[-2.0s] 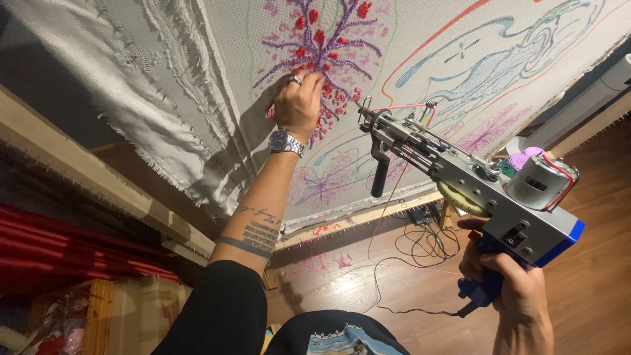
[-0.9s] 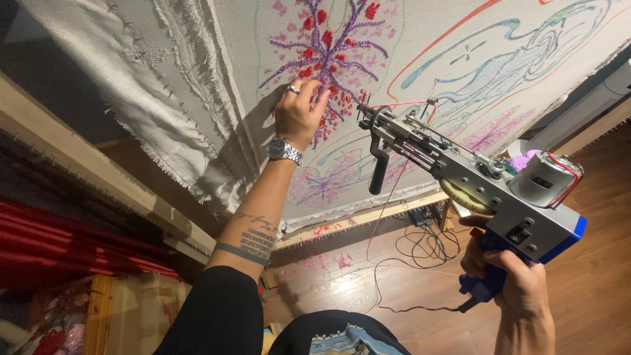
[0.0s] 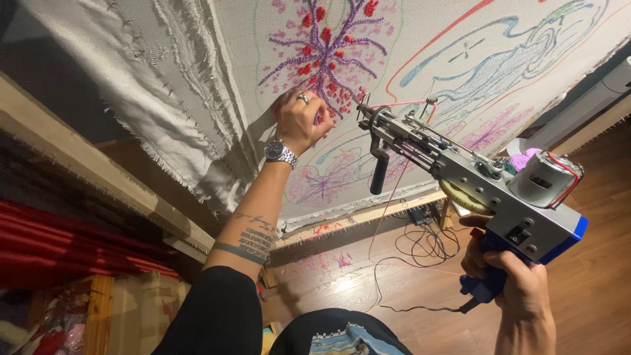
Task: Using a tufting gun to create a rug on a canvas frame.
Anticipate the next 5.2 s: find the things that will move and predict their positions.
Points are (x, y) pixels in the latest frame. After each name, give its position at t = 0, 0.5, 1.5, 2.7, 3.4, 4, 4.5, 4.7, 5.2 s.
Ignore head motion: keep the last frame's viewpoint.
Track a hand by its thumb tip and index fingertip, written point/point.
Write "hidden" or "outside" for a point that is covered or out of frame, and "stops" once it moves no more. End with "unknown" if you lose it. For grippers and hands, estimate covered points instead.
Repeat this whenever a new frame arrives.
silver and blue tufting gun: (485, 193) (484, 194) (484, 194) (483, 193) (471, 188) (465, 186) (452, 170) (440, 163) (431, 157)
left hand: (324, 110)/(322, 110) (318, 86)/(316, 85) (321, 84)/(321, 85) (338, 107)/(340, 102) (379, 167)/(389, 157) (386, 163)/(391, 165) (376, 150)/(375, 148) (372, 142)/(368, 142) (367, 140)/(363, 141)
right hand: (489, 257)/(466, 221) (489, 257)/(468, 225) (487, 257)/(467, 225) (491, 253)/(469, 219) (483, 246)/(477, 219) (475, 247)/(471, 222) (457, 237)/(454, 217) (439, 226)/(435, 220) (436, 214)/(432, 203)

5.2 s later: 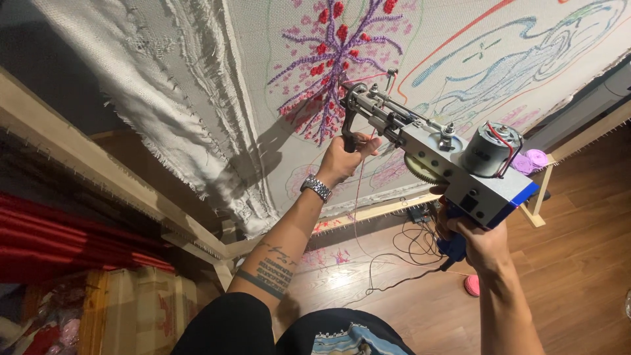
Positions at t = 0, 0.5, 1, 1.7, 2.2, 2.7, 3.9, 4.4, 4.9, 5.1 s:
silver and blue tufting gun: (444, 163) (440, 156) (412, 140) (414, 140) (470, 163) (469, 169) (417, 145) (414, 140) (452, 155) (471, 164)
left hand: (377, 142)/(372, 142) (378, 137)/(369, 136) (353, 111)/(357, 113) (366, 115)/(361, 110) (397, 146)/(397, 139) (401, 156)/(399, 157) (374, 129)/(371, 124) (373, 122)/(370, 119) (393, 137)/(396, 139) (402, 143)/(404, 147)
right hand: (448, 221)/(445, 210) (438, 212)/(441, 202) (401, 191)/(413, 189) (417, 194)/(424, 171) (477, 226)/(472, 199) (480, 235)/(476, 211) (424, 198)/(426, 177) (419, 197)/(425, 169) (464, 219)/(455, 183) (481, 231)/(466, 193)

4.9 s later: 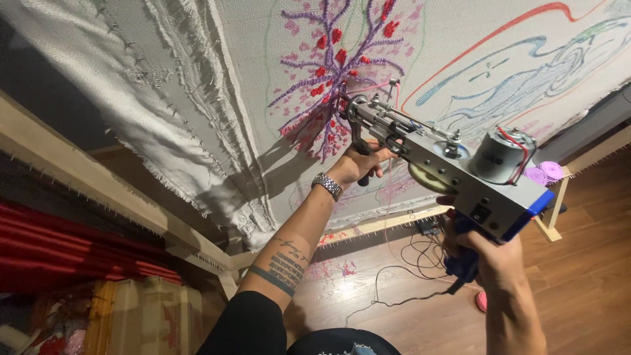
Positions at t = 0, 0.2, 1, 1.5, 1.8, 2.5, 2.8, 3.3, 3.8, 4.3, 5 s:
silver and blue tufting gun: (450, 174) (469, 183) (458, 185) (443, 172) (412, 165) (413, 158) (441, 170) (488, 190) (457, 183) (446, 177) (405, 157)
left hand: (390, 154)/(394, 155) (399, 159)/(401, 164) (400, 172)/(395, 173) (392, 157)/(388, 152) (378, 143)/(371, 143) (377, 142)/(371, 143) (384, 152)/(381, 150) (412, 165)/(405, 167) (399, 170)/(394, 172) (397, 162)/(394, 159) (369, 138)/(365, 141)
right hand: (461, 241)/(451, 203) (479, 254)/(462, 214) (472, 255)/(453, 215) (446, 236)/(439, 211) (411, 222)/(416, 219) (403, 214)/(412, 205) (453, 232)/(437, 197) (496, 265)/(479, 222) (470, 253)/(454, 215) (461, 245)/(448, 206) (406, 214)/(411, 211)

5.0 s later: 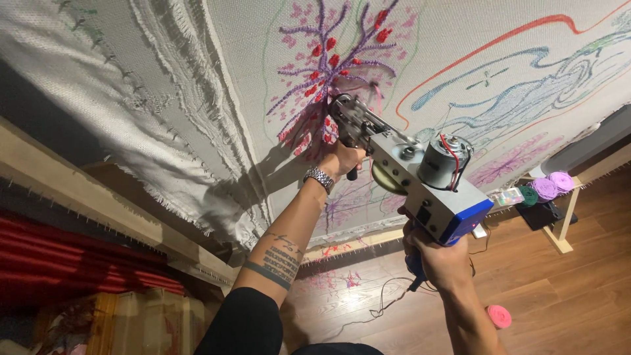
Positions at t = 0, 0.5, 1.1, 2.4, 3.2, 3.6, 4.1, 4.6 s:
silver and blue tufting gun: (406, 174) (427, 180) (492, 217) stops
left hand: (370, 152)/(366, 156) (382, 158)/(382, 157) (412, 186)/(417, 187) (402, 193)/(410, 194) (404, 198)/(407, 203) (403, 194)/(407, 201) (403, 196)/(404, 204) (403, 201)/(407, 202)
right hand: (407, 235)/(412, 232) (436, 246)/(436, 214) (509, 297)/(489, 259) (502, 300)/(473, 257) (502, 299)/(472, 260) (502, 295)/(472, 257) (503, 294)/(474, 262) (505, 294)/(475, 253)

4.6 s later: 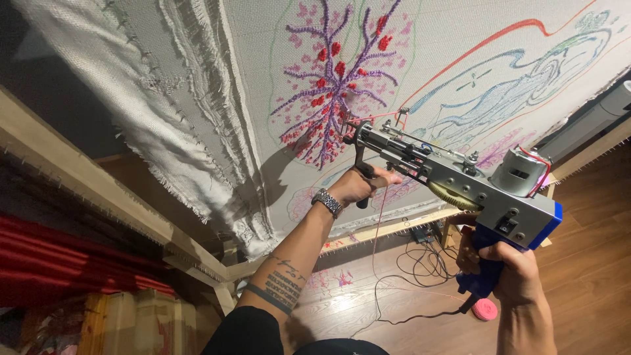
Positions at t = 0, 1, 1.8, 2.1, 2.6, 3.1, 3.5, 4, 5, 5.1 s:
silver and blue tufting gun: (468, 189) (449, 186) (411, 170) (404, 167) (407, 165) (456, 188) (479, 197) (476, 203) stops
left hand: (393, 180)/(397, 181) (388, 167)/(384, 175) (375, 149)/(368, 152) (366, 144)/(358, 150) (369, 140)/(370, 137) (396, 166)/(397, 167) (398, 160)/(391, 169) (315, 119)/(316, 104) (319, 114)/(316, 110) (316, 113)/(314, 108)
right hand: (486, 253)/(459, 220) (457, 250)/(437, 222) (402, 221)/(411, 215) (404, 224)/(397, 201) (409, 218)/(404, 193) (470, 253)/(459, 225) (481, 267)/(464, 225) (479, 277)/(462, 236) stops

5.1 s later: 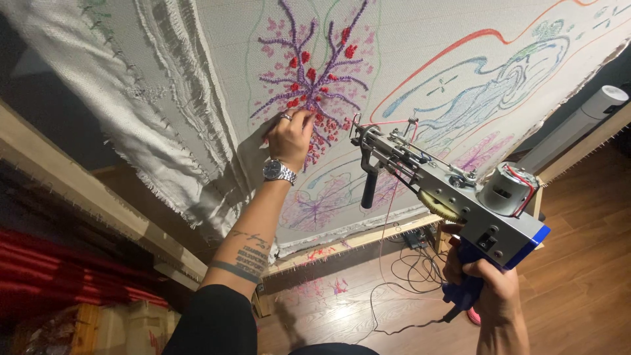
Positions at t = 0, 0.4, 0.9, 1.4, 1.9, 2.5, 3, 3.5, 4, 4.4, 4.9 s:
silver and blue tufting gun: (459, 199) (464, 200) (459, 197) (474, 199) (469, 201) (465, 201) (467, 204) (466, 203) (428, 197) (423, 193) (419, 191)
left hand: (309, 118)/(308, 113) (311, 120)/(310, 118) (343, 162)/(325, 165) (395, 186)/(398, 182) (388, 190)/(390, 188) (392, 192)/(392, 195) (392, 195)/(394, 197) (393, 200)/(392, 199) (374, 183)/(375, 190) (371, 181)/(371, 190) (367, 176)/(366, 184)
right hand: (467, 269)/(449, 230) (472, 270)/(456, 234) (468, 265)/(454, 233) (495, 264)/(472, 238) (479, 258)/(474, 247) (480, 256)/(461, 235) (485, 261)/(475, 251) (482, 263)/(467, 242) (439, 251)/(438, 232) (434, 245)/(425, 219) (428, 239)/(419, 217)

